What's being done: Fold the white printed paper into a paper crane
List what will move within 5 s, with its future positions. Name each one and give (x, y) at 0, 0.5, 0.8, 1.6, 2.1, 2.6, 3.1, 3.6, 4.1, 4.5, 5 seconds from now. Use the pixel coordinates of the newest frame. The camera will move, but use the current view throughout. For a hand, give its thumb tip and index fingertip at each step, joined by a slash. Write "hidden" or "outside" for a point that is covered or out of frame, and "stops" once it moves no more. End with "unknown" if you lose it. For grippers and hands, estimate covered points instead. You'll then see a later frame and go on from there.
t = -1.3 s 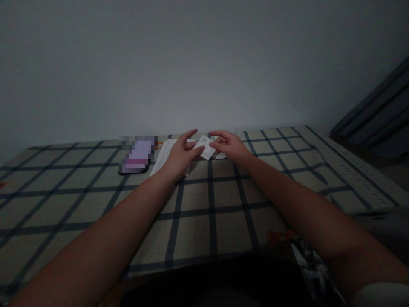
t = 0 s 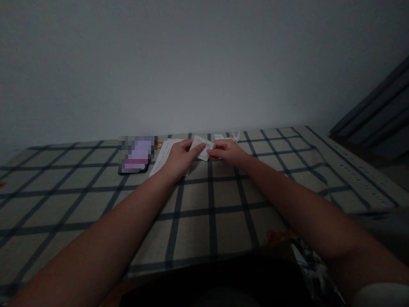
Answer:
folded white printed paper: (202, 148) (202, 149) (203, 151) (205, 141) (208, 141) (209, 141) (206, 142) (205, 144) (204, 145) stops
left hand: (206, 145)/(206, 147) (206, 145)/(205, 149) (200, 140)/(200, 141) (207, 146)/(202, 151) (206, 148)/(202, 155) (208, 152)/(206, 157) (205, 154)/(204, 157) (203, 155)/(204, 155) (205, 145)/(203, 147) (206, 148)/(207, 151) (205, 146)/(206, 148)
right hand: (206, 152)/(210, 157) (207, 151)/(212, 158) (207, 152)/(213, 158) (209, 147)/(211, 151) (208, 149)/(208, 150) (209, 150)/(209, 151) (209, 150)/(209, 151) (217, 143)/(218, 148) (213, 143)/(216, 148) (211, 143)/(217, 154) (212, 139)/(215, 149)

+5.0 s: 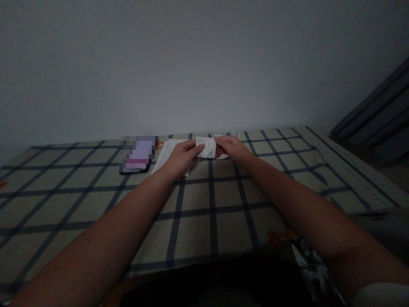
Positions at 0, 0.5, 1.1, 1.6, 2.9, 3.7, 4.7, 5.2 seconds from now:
left hand: (206, 146)/(207, 149) (207, 147)/(200, 150) (210, 146)/(209, 143) (211, 157)/(207, 143) unknown
right hand: (213, 139)/(215, 149) (212, 141)/(215, 149) (209, 146)/(212, 152) (208, 149)/(208, 151) (207, 151)/(200, 147) (208, 149)/(209, 148) (210, 145)/(208, 146) (208, 151)/(206, 149)

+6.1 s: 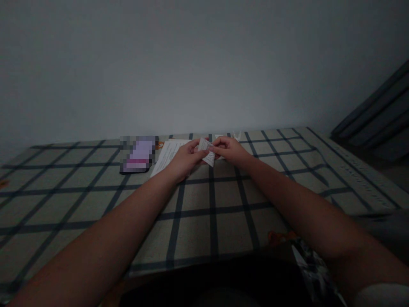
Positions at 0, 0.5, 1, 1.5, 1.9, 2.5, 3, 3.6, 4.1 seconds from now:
left hand: (211, 152)/(210, 141) (211, 155)/(210, 142) (210, 154)/(209, 142) (210, 154)/(208, 142) (211, 157)/(211, 145) (208, 147)/(206, 147) (208, 146)/(208, 147) (209, 147)/(208, 150) (205, 143)/(207, 144)

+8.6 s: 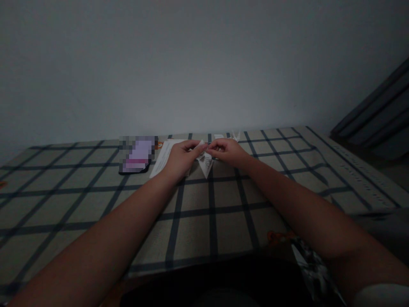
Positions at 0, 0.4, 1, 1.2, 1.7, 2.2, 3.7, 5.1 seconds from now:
folded white printed paper: (204, 159) (205, 159) (205, 160) (205, 154) (203, 149) (204, 150) (201, 146) (199, 145)
left hand: (207, 146)/(206, 146) (206, 143)/(205, 144) (204, 142)/(204, 145) (207, 144)/(207, 141) (208, 149)/(205, 136) (209, 150)/(205, 138) (207, 147)/(201, 134) (206, 146)/(198, 131)
right hand: (207, 152)/(207, 153) (207, 152)/(207, 152) (207, 152)/(207, 153) (209, 147)/(210, 148) (209, 145)/(208, 143) (208, 147)/(206, 147) (207, 148)/(209, 153) (204, 155)/(209, 160)

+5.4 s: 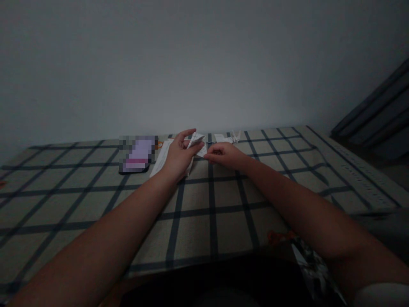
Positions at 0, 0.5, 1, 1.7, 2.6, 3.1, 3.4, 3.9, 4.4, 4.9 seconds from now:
folded white printed paper: (197, 144) (205, 150) (210, 142) (212, 146) stops
left hand: (205, 145)/(196, 130) (208, 149)/(204, 133) (201, 139)/(209, 140) (211, 145)/(212, 146) (206, 143)/(209, 142) (210, 146)/(208, 145) (209, 145)/(206, 146) (208, 145)/(205, 147) (207, 144)/(210, 142) (208, 143)/(210, 144)
right hand: (204, 157)/(209, 160) (207, 146)/(209, 147) (212, 138)/(217, 141) (209, 143)/(212, 145) (211, 139)/(214, 142) (210, 142)/(213, 145) (209, 144)/(213, 147) (207, 145)/(212, 149) (209, 142)/(213, 143) (208, 149)/(210, 143)

